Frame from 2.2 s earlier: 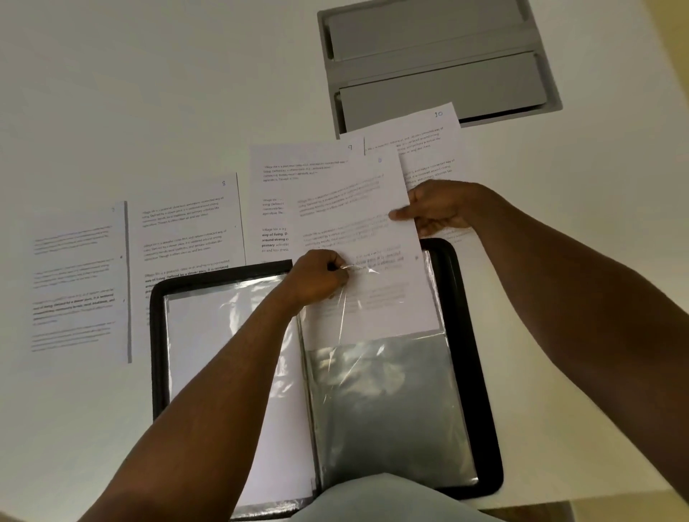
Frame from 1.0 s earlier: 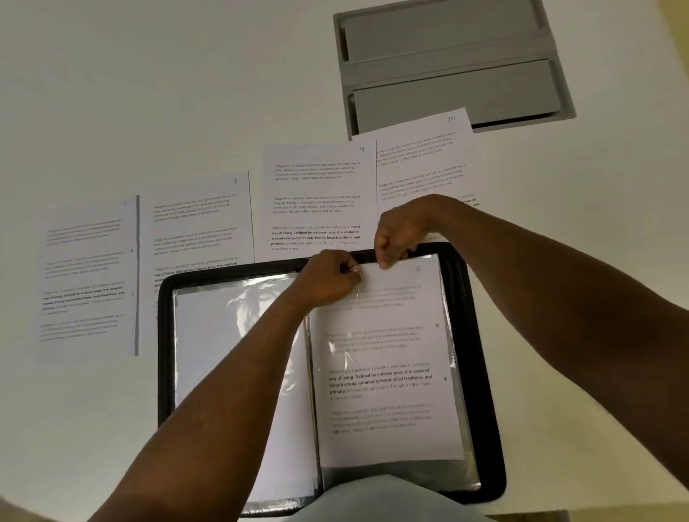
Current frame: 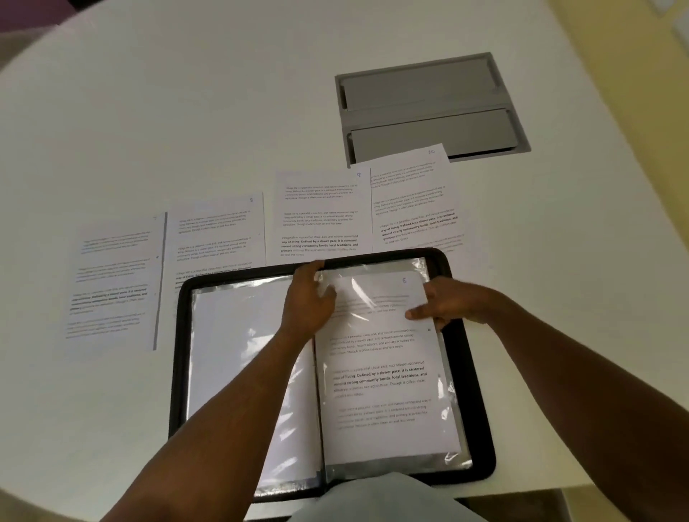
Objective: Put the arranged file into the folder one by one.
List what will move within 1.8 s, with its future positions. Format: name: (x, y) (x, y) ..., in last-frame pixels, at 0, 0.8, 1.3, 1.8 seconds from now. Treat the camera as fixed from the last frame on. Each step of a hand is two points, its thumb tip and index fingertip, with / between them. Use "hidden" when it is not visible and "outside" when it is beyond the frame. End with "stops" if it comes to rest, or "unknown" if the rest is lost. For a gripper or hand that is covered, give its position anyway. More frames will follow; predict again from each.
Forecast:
printed sheet numbered 6: (385, 364) (234, 399) (243, 387) (241, 387)
clear plastic sleeve: (388, 366) (234, 402) (243, 390) (241, 387)
left hand: (334, 285)/(323, 261) (176, 329)/(230, 338) (163, 341)/(162, 344) (79, 311)/(38, 322)
right hand: (406, 318)/(404, 308) (260, 294)/(227, 330) (209, 362)/(222, 342) (131, 309)/(156, 290)

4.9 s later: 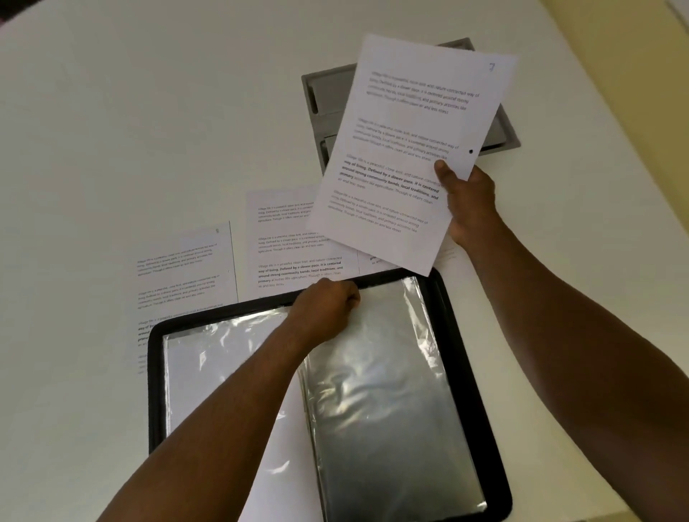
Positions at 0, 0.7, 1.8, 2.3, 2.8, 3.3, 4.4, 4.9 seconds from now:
printed sheet numbered 7: (409, 156) (350, 211) (336, 231) (337, 210) (343, 219) (351, 215) (359, 223) (346, 219)
left hand: (347, 299)/(353, 302) (350, 297)/(353, 294) (319, 303)/(321, 302) (344, 310)/(343, 306) (357, 298)/(360, 300) (336, 309)/(333, 301) (309, 311)/(318, 303) (327, 307)/(329, 299)
right hand: (435, 164)/(436, 160) (380, 212)/(377, 207) (371, 218)/(365, 210) (368, 208)/(363, 201) (375, 218)/(368, 211) (380, 217)/(374, 210) (395, 226)/(384, 218) (375, 217)/(369, 212)

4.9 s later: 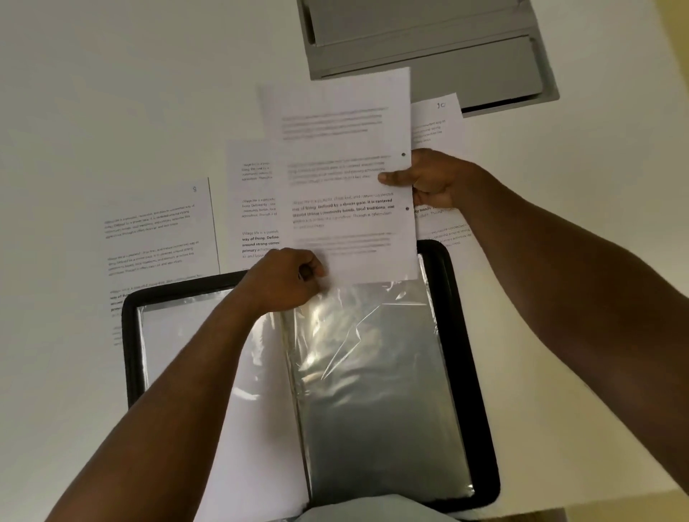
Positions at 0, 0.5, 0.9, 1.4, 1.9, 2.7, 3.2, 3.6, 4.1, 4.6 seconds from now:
printed sheet numbered 7: (344, 183) (353, 209) (347, 243) (359, 299) (368, 360) (375, 388) (348, 415) (221, 448) (229, 417) (226, 412)
clear plastic sleeve: (372, 379) (372, 379) (374, 378) (373, 381) (372, 379) (376, 384) (348, 415) (221, 448) (229, 417) (226, 412)
left hand: (319, 284)/(322, 275) (342, 281)/(343, 278) (334, 279)/(339, 276) (329, 278)/(338, 273) (331, 277)/(338, 275) (325, 287)/(312, 256) (288, 371)/(307, 347) (136, 410)/(179, 385) (119, 390)/(121, 388) (122, 274)/(82, 279)
right hand: (379, 182)/(371, 174) (389, 204)/(376, 193) (374, 214)/(367, 208) (374, 221)/(375, 212) (368, 262)/(368, 261) (403, 299)/(397, 307) (352, 347)/(327, 360) (165, 417)/(174, 400) (173, 436)/(185, 386) (196, 245)/(218, 228)

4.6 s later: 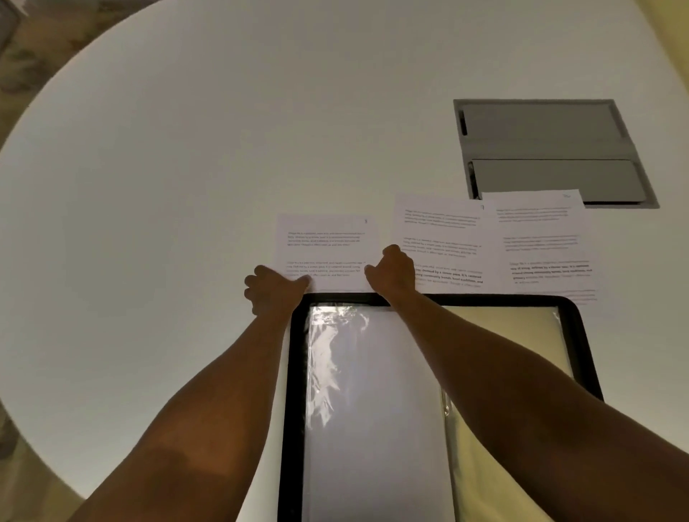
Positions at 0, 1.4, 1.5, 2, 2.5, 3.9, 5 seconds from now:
printed sheet numbered 8: (326, 274) (554, 227) (610, 234) (681, 249) (641, 222) (584, 190) (516, 202)
clear plastic sleeve: (522, 414) (522, 414) (522, 414) (525, 426) (532, 416) (536, 412) (537, 409)
left hand: (308, 277)/(267, 275) (441, 245)/(447, 255) (466, 286)/(468, 287) (487, 324)/(480, 313) (499, 317)/(497, 311) (500, 310)/(501, 310) (517, 307)/(509, 305)
right hand: (371, 265)/(386, 255) (640, 221)/(637, 217) outside outside outside (627, 208)/(628, 206) (562, 217)/(560, 212)

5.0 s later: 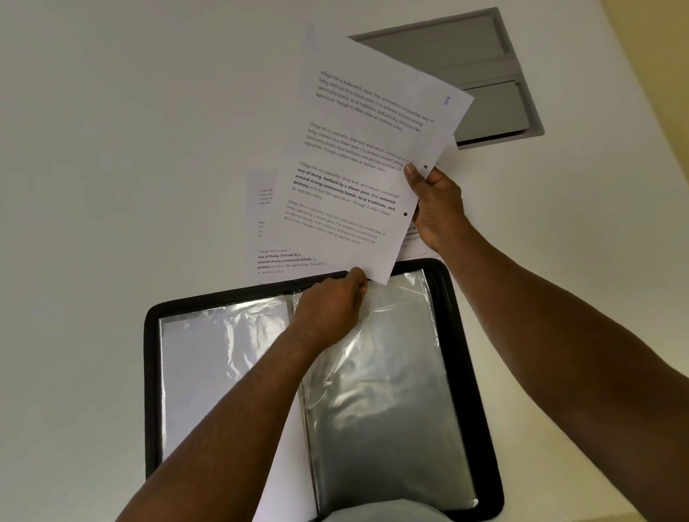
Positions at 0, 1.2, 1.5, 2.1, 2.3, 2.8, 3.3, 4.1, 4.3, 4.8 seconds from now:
printed sheet numbered 8: (361, 161) (348, 203) (350, 203) (354, 211) (360, 205) (347, 224) (351, 261) (353, 267) (356, 289) (367, 343)
left hand: (362, 284)/(360, 281) (322, 294)/(333, 287) (325, 296)/(334, 281) (323, 297)/(331, 291) (324, 300)/(326, 287) (306, 296)/(313, 279) (306, 296)/(318, 286) (335, 290)/(336, 293) stops
right hand: (404, 172)/(402, 166) (389, 188)/(385, 184) (388, 190)/(384, 187) (387, 213)/(381, 201) (399, 206)/(390, 196) (386, 220)/(377, 211) (390, 256)/(378, 251) (385, 238)/(378, 237) (383, 244)/(376, 238) (378, 248)/(379, 245)

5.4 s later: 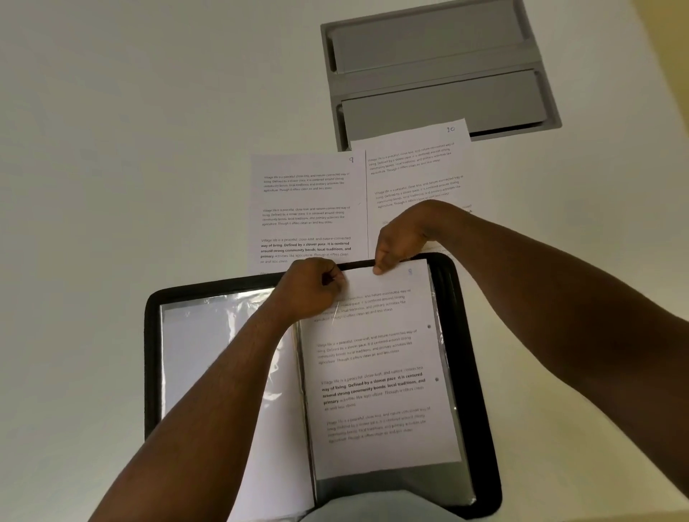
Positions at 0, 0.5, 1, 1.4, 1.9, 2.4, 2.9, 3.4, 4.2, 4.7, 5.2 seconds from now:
printed sheet numbered 8: (375, 368) (379, 384) (379, 396) (261, 442) (235, 413) (238, 406) stops
printed sheet numbered 9: (308, 226) (308, 226) (308, 226) (308, 226) (308, 226) (308, 226) (308, 226) (308, 226) (308, 226) (306, 225) (314, 145)
clear plastic sleeve: (379, 384) (381, 388) (381, 393) (269, 430) (239, 411) stops
left hand: (338, 280)/(341, 281) (338, 282)/(343, 283) (324, 307)/(309, 283) (179, 396)/(239, 365) (165, 382)/(157, 398) (255, 381)/(248, 349) (330, 342)/(319, 291) (339, 295)/(335, 278) (351, 285)/(353, 285) (279, 240)/(230, 230) (287, 201)/(271, 195)
right hand: (373, 273)/(387, 280) (391, 249)/(402, 266) (388, 320)/(379, 317) (235, 338)/(227, 349) (245, 408)/(273, 374) (376, 450)/(438, 448) (394, 390)/(418, 381) (391, 315)/(411, 311) (423, 224)/(424, 227) (345, 214)/(366, 209) (363, 122)/(370, 121)

